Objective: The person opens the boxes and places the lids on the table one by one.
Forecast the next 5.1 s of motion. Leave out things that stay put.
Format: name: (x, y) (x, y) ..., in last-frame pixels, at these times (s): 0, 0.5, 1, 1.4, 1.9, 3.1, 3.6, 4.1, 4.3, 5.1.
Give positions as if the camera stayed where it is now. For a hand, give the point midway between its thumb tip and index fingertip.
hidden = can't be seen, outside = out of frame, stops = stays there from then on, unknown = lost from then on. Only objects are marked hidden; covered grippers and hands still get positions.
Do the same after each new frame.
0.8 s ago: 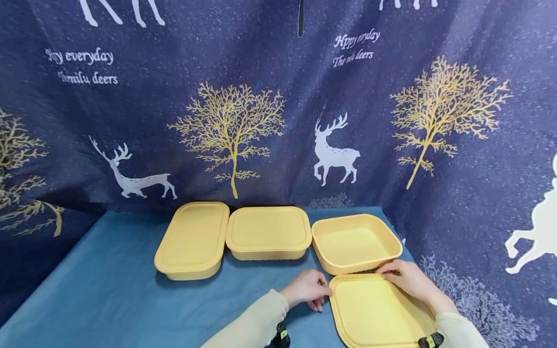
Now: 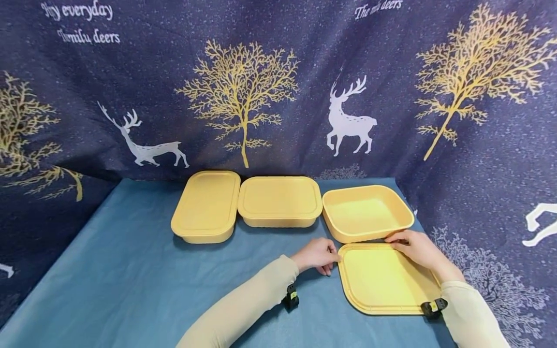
left hand: (339, 260) (338, 263) (340, 264) (337, 267) (332, 263) (255, 182) (253, 188) (258, 199) (260, 201) (261, 209)
right hand: (388, 243) (388, 246) (392, 243) (393, 241) (393, 238) (323, 191) (309, 191) (304, 200) (303, 202) (299, 211)

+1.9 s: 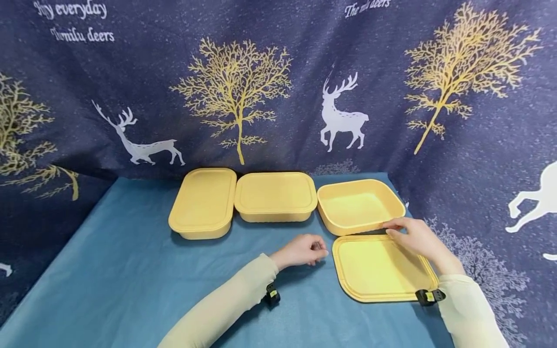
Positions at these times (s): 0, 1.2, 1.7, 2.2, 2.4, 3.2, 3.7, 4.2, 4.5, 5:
yellow plastic box: (275, 217) (275, 217) (275, 217) (275, 217) (275, 217) (276, 218) (274, 220) (275, 226) stops
left hand: (326, 254) (250, 178) (249, 184) (254, 194) (256, 196) (258, 205) (255, 208) (255, 215) stops
right hand: (385, 229) (317, 186) (304, 186) (299, 195) (298, 197) (294, 206) (292, 209) (294, 215) stops

